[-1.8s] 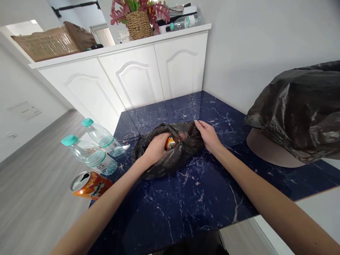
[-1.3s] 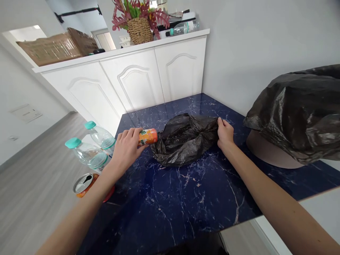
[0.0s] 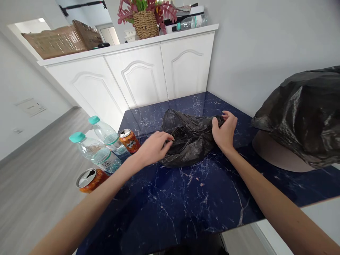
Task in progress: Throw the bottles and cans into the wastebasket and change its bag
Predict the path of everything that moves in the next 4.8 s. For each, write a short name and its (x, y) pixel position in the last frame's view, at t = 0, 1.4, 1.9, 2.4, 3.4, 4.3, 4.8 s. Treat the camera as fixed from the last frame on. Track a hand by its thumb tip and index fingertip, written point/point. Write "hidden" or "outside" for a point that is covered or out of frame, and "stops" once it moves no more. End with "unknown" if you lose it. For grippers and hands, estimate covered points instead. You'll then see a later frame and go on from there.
loose black plastic bag: (189, 139) (177, 159) (166, 160) (175, 158) (177, 138) (189, 138) (189, 139)
left hand: (171, 144)/(173, 141) (182, 148)/(180, 143) unknown
right hand: (214, 119)/(221, 113) (195, 149)/(182, 136) (190, 152)/(181, 148) (188, 154)/(182, 149) (200, 131)/(205, 125) (214, 117)/(214, 118) (214, 117)/(213, 117)

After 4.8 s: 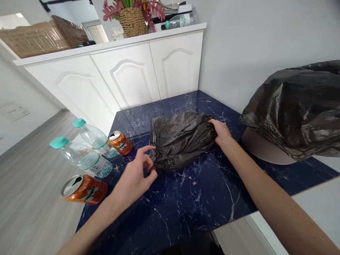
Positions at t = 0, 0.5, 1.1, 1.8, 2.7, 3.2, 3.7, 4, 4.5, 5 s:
loose black plastic bag: (182, 140) (163, 153) (168, 163) (165, 162) (162, 159) (164, 165) (172, 160) (175, 162) (174, 162) (173, 164)
left hand: (156, 170)/(156, 149) (128, 205)/(135, 182) (174, 145)/(170, 136) (166, 144)/(164, 135) (135, 195)/(148, 188) (135, 143)/(139, 138) (183, 166)/(182, 151) (168, 163)/(168, 149) (156, 162)/(157, 149) (157, 164)/(154, 153)
right hand: (206, 116)/(205, 116) (195, 124)/(196, 125) (191, 130)/(194, 129) (175, 147)/(174, 134) (178, 156)/(178, 142) (199, 165)/(196, 168) (193, 159)/(191, 148) (195, 162)/(192, 149) (199, 161)/(195, 149) (178, 189)/(172, 180)

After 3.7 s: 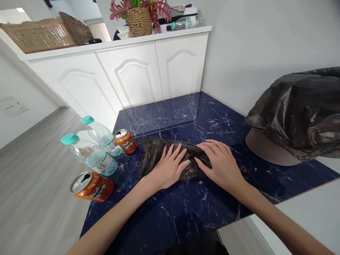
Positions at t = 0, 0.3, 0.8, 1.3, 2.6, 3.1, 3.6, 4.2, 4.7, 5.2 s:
loose black plastic bag: (178, 159) (180, 161) (178, 161) (179, 163) (193, 164) (213, 169) (212, 164) (208, 162) (205, 169) (196, 172)
left hand: (189, 164)/(187, 150) (173, 161)/(173, 147) (161, 160)/(161, 147) (162, 162)/(158, 151) (181, 191)/(189, 175) (212, 184)/(214, 161) (206, 174)/(207, 155) (184, 172)/(190, 155) (187, 185)/(193, 169) (181, 162)/(183, 161)
right hand: (199, 158)/(196, 147) (200, 161)/(196, 149) (204, 160)/(199, 148) (185, 186)/(179, 177) (216, 168)/(215, 173) (233, 159)/(249, 142) (205, 157)/(204, 145) (201, 188)/(196, 171) (216, 191)/(215, 192) (206, 191)/(198, 169)

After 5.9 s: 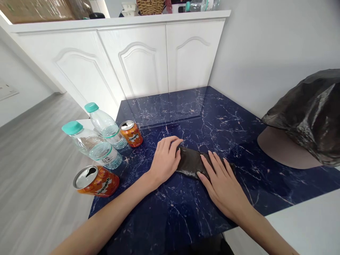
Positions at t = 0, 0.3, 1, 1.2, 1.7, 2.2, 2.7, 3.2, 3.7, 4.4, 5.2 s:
loose black plastic bag: (199, 163) (204, 163) (201, 163) (207, 167) (210, 152) (215, 124) (227, 121) (237, 119) stops
left hand: (180, 152)/(185, 143) (201, 176)/(205, 158) (194, 170)/(198, 155) (184, 155)/(189, 145) (178, 149)/(181, 144) (179, 150)/(180, 146) (182, 151)/(183, 152) (183, 154)/(183, 153) (184, 157)/(183, 153) (185, 161)/(185, 146) (185, 160)/(186, 145)

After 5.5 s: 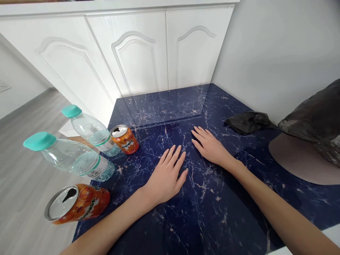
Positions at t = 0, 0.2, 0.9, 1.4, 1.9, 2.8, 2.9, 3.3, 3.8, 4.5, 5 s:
wastebasket lined with a black bag: (311, 136) (311, 136) (311, 136) (311, 136) (311, 136) (311, 136) (311, 136) (311, 136) (311, 136) (311, 136) outside

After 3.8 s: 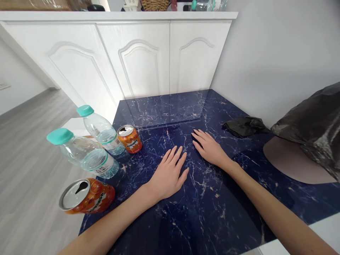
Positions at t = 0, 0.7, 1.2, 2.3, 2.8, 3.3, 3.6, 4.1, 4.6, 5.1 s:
wastebasket lined with a black bag: (307, 136) (307, 136) outside hidden (231, 138) (227, 141) (230, 142) stops
clear plastic bottle with teal cap: (87, 154) (87, 154) (87, 154) (87, 154) (87, 154) (87, 154) (89, 160) (130, 134) (195, 93) (212, 124)
left hand: (189, 171)/(188, 154) (188, 171)/(188, 154) (188, 171)/(187, 153) (155, 143)/(166, 141) (159, 144)/(165, 141) (64, 203)/(82, 196) (68, 142)/(60, 127) unknown
right hand: (194, 143)/(190, 134) (213, 164)/(204, 153) (339, 107)/outside (236, 158)/(251, 108) (249, 183)/(302, 144) (235, 183)/(237, 165) (235, 184)/(237, 165) (234, 184)/(235, 164) (233, 184)/(234, 164) (230, 185)/(230, 166)

